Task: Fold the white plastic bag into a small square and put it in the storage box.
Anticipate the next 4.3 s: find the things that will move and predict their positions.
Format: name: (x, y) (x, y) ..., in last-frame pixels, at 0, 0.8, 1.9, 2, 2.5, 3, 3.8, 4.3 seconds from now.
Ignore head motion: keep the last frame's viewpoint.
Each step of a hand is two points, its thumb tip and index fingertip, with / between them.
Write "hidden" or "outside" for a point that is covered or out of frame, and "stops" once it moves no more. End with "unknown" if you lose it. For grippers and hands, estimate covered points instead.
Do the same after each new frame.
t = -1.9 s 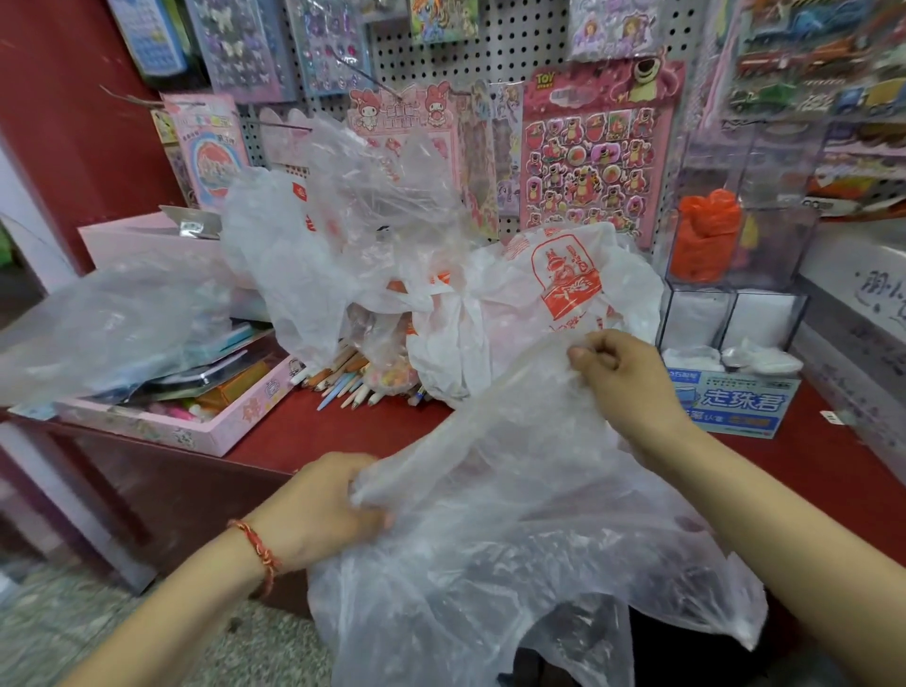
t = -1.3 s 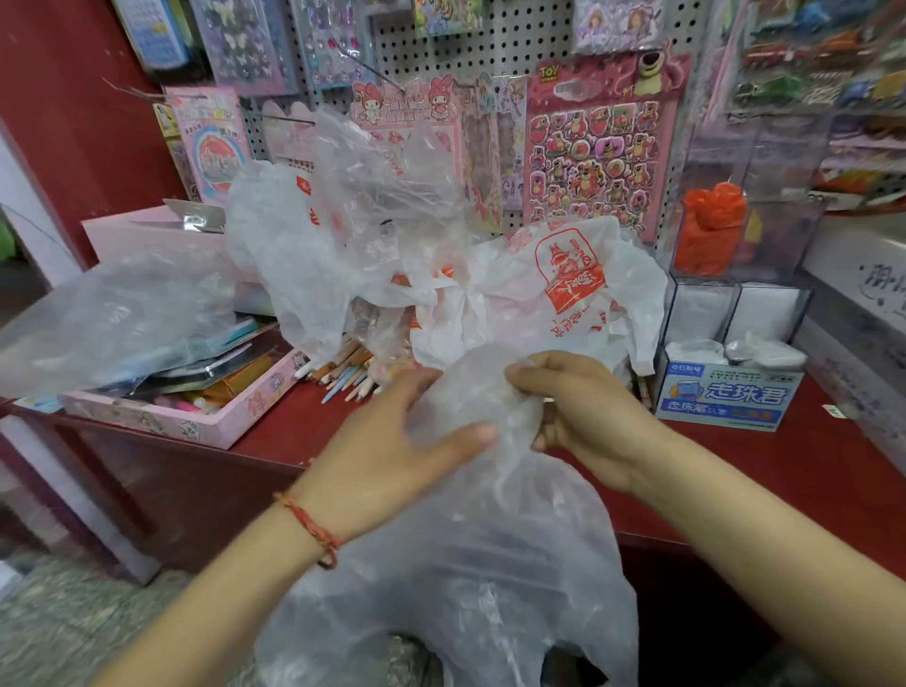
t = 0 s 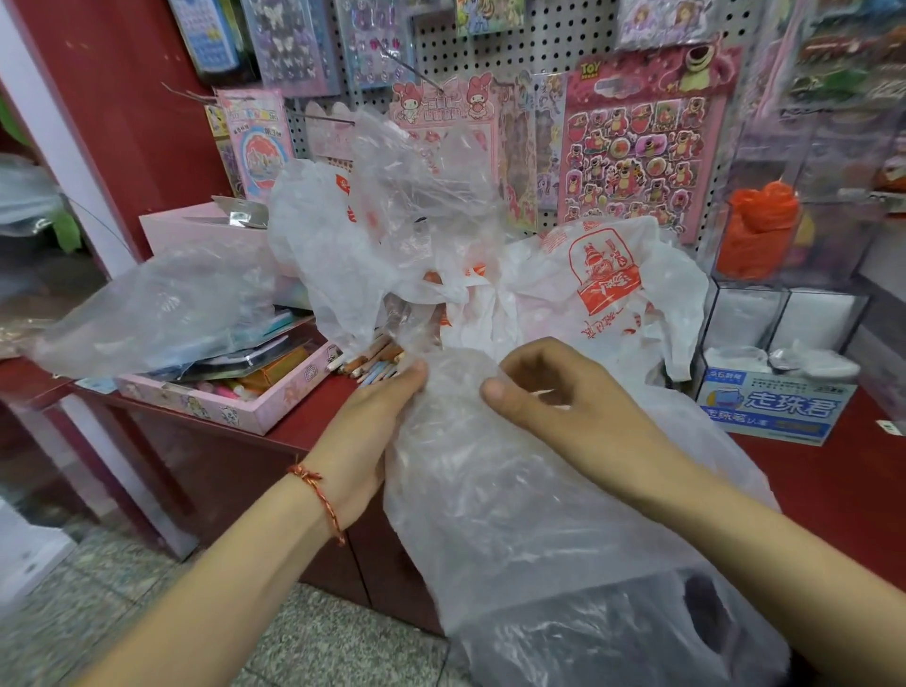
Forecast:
plain translucent white plastic bag: (566, 531) (588, 552) (493, 447) (481, 459) (467, 436) (514, 345) (481, 369) (471, 400)
left hand: (431, 360)/(458, 368) (488, 412)/(470, 433) (304, 325)/(307, 354) (283, 326)/(293, 350) (274, 291)/(294, 314) (498, 448)/(449, 365) (362, 419)/(371, 431) (355, 440)/(364, 435)
right hand: (479, 383)/(488, 389) (532, 380)/(536, 392) (686, 274)/(685, 279) (662, 288)/(688, 279) (500, 453)/(550, 466) (554, 344)/(543, 348) (574, 352)/(579, 360) (492, 464)/(484, 443)

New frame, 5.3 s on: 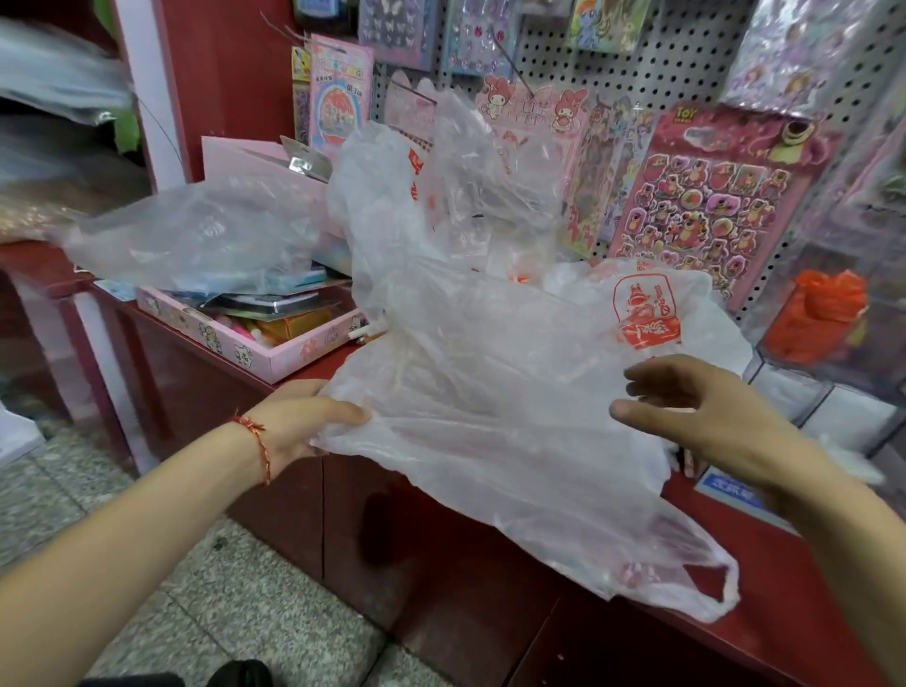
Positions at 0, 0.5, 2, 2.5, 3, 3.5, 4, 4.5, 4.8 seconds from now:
plain translucent white plastic bag: (503, 432) (432, 439) (404, 425) (412, 443) (435, 422) (401, 466) (394, 495) (361, 450) (342, 449)
left hand: (370, 419)/(370, 405) (323, 401)/(348, 335) (255, 379)/(221, 372) (248, 361)/(242, 363) (257, 300)/(250, 312) (429, 339)/(421, 360) (406, 359)/(405, 366) (262, 264)/(265, 277) (232, 274)/(240, 287)
right hand: (606, 412)/(613, 376) (353, 280)/(418, 255) (501, 221)/(526, 259) (525, 213)/(527, 245) (591, 202)/(586, 241) (429, 329)/(422, 351) (435, 416)/(441, 408) (492, 445)/(509, 529) (427, 475)/(440, 516)

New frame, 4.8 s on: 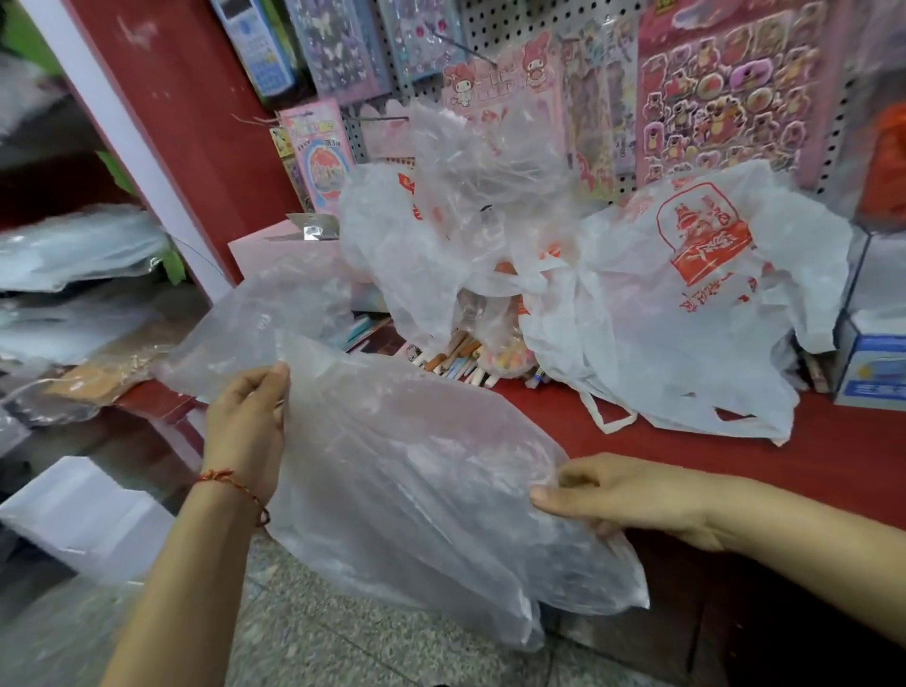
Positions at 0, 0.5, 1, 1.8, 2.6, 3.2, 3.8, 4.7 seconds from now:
plain translucent white plastic bag: (432, 489) (454, 498) (462, 483) (426, 513) (408, 563) (467, 459) (649, 301) (651, 431)
left hand: (284, 361)/(294, 371) (262, 381)/(268, 391) (249, 346)/(271, 351) (257, 335)/(290, 339) (187, 355)/(205, 357) (243, 349)/(251, 340) (583, 365)/(510, 339) (538, 542)/(560, 575)
right hand: (518, 494)/(550, 524) (657, 386)/(624, 390) (674, 382)/(695, 373) (330, 403)/(332, 367) (463, 487)/(530, 494) (668, 322)/(684, 337) (701, 111)/(712, 67) (716, 396)/(698, 362)

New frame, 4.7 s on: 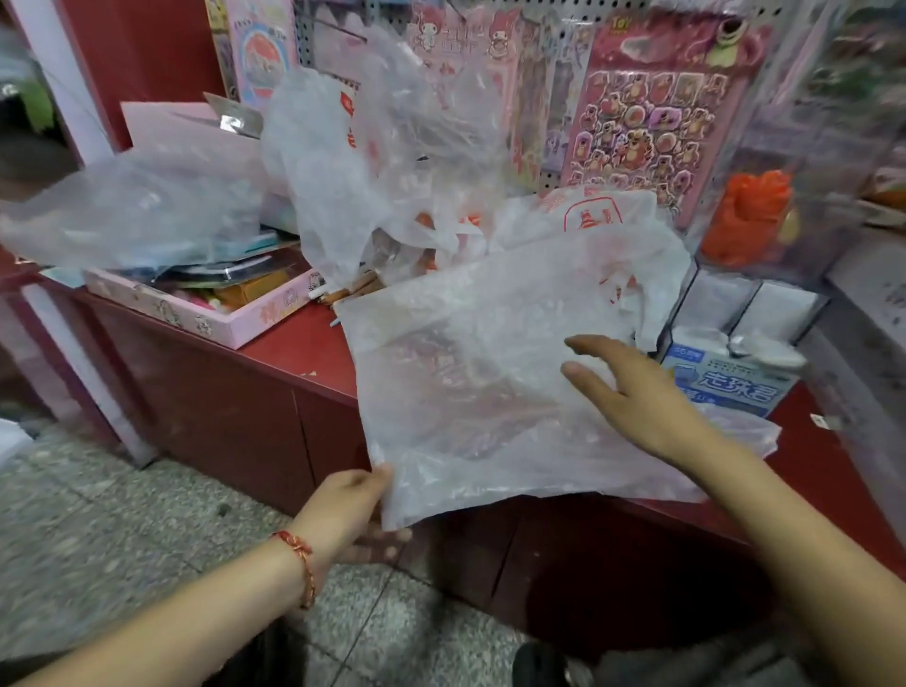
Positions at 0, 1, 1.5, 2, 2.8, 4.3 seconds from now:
plain translucent white plastic bag: (510, 382) (515, 374) (500, 361) (509, 364) (500, 361) (498, 376)
left hand: (393, 461)/(405, 492) (365, 456)/(379, 463) (326, 434)/(332, 441) (364, 416)/(366, 410) (359, 442)/(360, 420) (302, 480)/(366, 402)
right hand: (564, 362)/(560, 336) (638, 426)/(667, 429) (671, 365)/(694, 384) (691, 389)/(703, 423) (615, 431)/(648, 430) (635, 483)/(624, 473)

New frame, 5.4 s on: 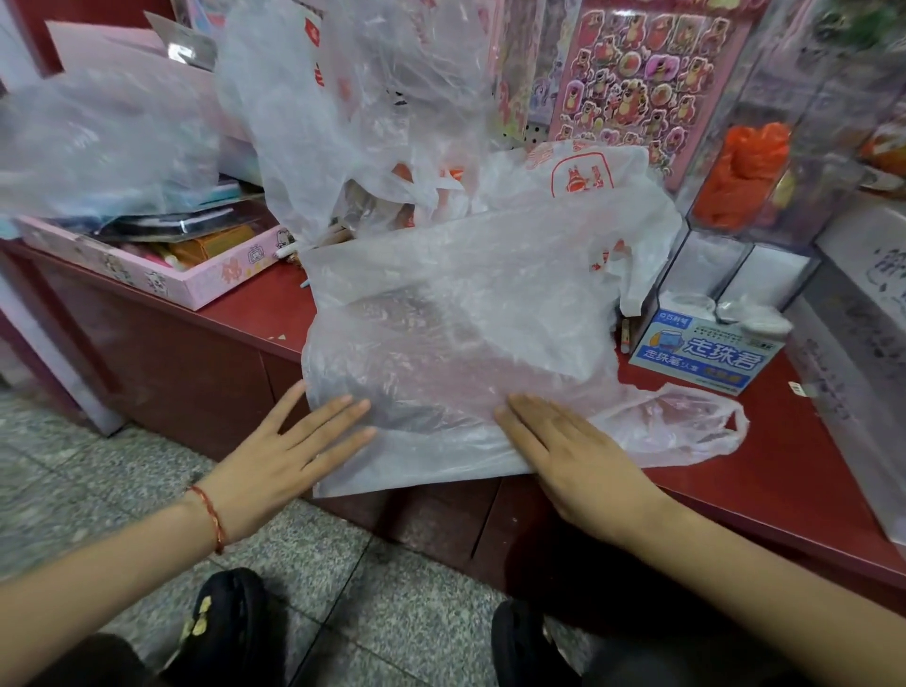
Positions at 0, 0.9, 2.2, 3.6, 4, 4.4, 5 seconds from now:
plain translucent white plastic bag: (474, 354) (474, 367) (459, 373) (438, 397) (433, 393) (460, 379) (451, 362)
left hand: (264, 464)/(371, 407) (306, 341)/(295, 415) (295, 334)/(282, 369) (294, 337)/(279, 388) (298, 373)/(297, 395) (233, 370)/(260, 335) (303, 347)/(273, 376)
right hand: (561, 493)/(510, 413) (573, 426)/(576, 428) (467, 322)/(474, 329) (479, 386)/(484, 336) (473, 385)/(478, 329) (457, 414)/(421, 378) (510, 371)/(535, 381)

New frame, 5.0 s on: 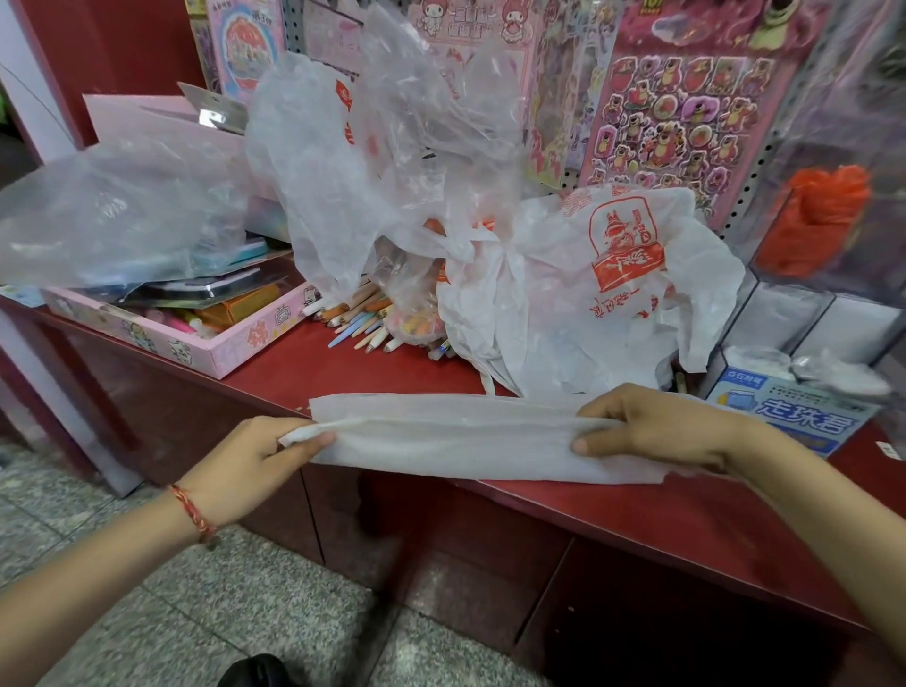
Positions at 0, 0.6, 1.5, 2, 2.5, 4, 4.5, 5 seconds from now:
plain translucent white plastic bag: (503, 439) (511, 452) (523, 463) (551, 467) (529, 481) (563, 479) (594, 377) (568, 416)
left hand: (340, 431)/(305, 459) (330, 394)/(332, 411) (347, 425)/(338, 441) (373, 405)/(367, 442) (359, 413)/(336, 454) (481, 497)/(508, 480) unknown
right hand: (568, 445)/(599, 458) (602, 431)/(620, 454) (634, 416)/(664, 417) (383, 493)/(391, 418) (590, 551)/(581, 436) (541, 526)/(547, 488) (656, 365)/(637, 378) (580, 360)/(578, 367)

